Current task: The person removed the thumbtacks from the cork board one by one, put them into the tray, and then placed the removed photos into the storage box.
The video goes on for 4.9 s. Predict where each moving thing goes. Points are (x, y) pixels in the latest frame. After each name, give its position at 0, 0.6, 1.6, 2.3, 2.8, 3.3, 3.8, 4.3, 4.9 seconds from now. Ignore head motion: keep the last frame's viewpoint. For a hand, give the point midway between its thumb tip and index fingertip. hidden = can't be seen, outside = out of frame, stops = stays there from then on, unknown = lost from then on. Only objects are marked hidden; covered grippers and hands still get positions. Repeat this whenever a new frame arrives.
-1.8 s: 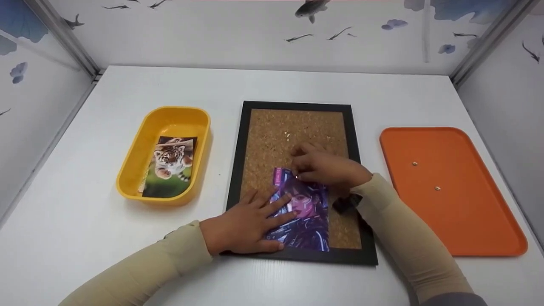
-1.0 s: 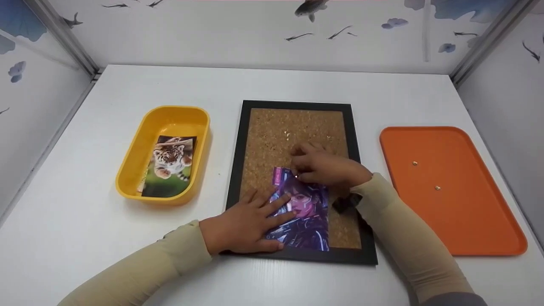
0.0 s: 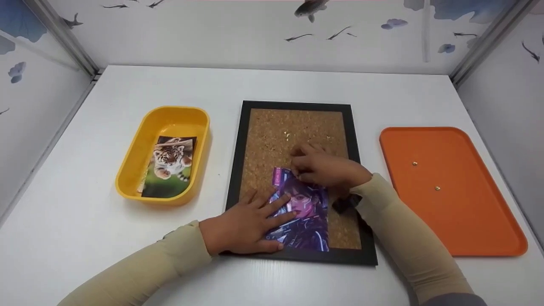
small metal thumbtack: (297, 176) (296, 176) (297, 176) (297, 177) (297, 177) (299, 177) (310, 173) (343, 162) (390, 154)
right hand: (301, 178) (300, 178) (300, 178) (300, 178) (301, 178) (302, 178) (313, 177) (340, 162) (392, 160)

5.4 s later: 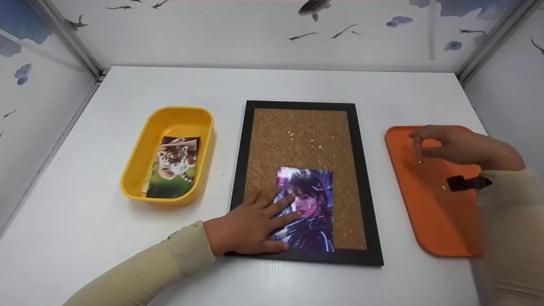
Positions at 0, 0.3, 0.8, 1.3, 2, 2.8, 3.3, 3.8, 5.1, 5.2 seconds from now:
small metal thumbtack: (421, 154) (429, 155) (430, 160) (427, 163) stops
right hand: (421, 157) (432, 157) (432, 163) (431, 167) (429, 167) (428, 157) (407, 154) (365, 156) (321, 177) (320, 178)

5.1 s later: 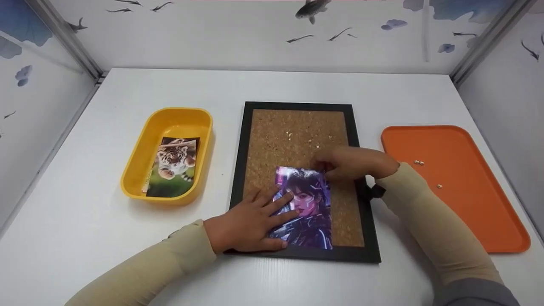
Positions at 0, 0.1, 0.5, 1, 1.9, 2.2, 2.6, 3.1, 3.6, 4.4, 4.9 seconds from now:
purple cyberpunk portrait photo: (303, 207) (303, 207) (302, 208) (303, 208) (302, 206) (302, 205) (301, 204) (303, 203) (303, 197) (309, 193) (311, 192)
left hand: (299, 228) (299, 228) (299, 227) (299, 228) (298, 228) (299, 227) (299, 227) (298, 227) (269, 225) (180, 176) (161, 175)
right hand: (319, 176) (318, 177) (318, 177) (323, 177) (325, 171) (322, 182) (320, 185) (322, 185) (326, 180) (331, 175) (332, 174)

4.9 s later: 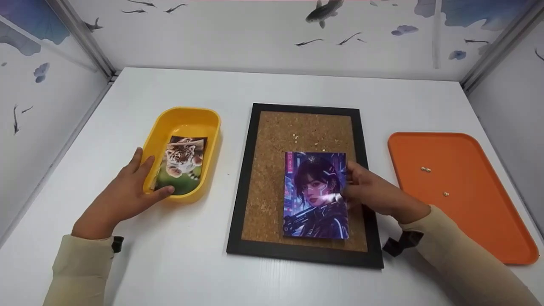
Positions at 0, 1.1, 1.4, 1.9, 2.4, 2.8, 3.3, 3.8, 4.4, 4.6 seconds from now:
purple cyberpunk portrait photo: (315, 195) (311, 181) (302, 170) (285, 162) (264, 157) (243, 155) (228, 146) (212, 142) (199, 138) (193, 140)
right hand: (337, 178) (335, 164) (325, 153) (307, 146) (286, 142) (267, 138) (253, 131) (239, 130) (222, 127) (216, 128)

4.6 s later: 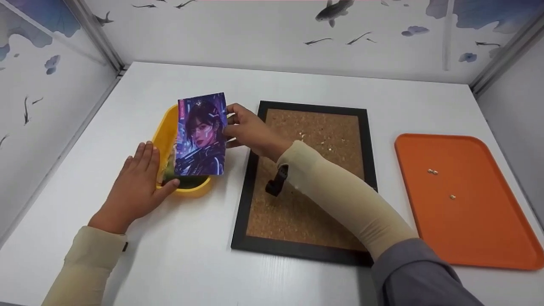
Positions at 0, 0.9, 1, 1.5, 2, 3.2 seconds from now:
purple cyberpunk portrait photo: (201, 135) (179, 143) (179, 143) (181, 144) (181, 149) (180, 151)
right hand: (224, 124) (200, 132) (198, 133) (202, 134) (199, 141) (194, 145)

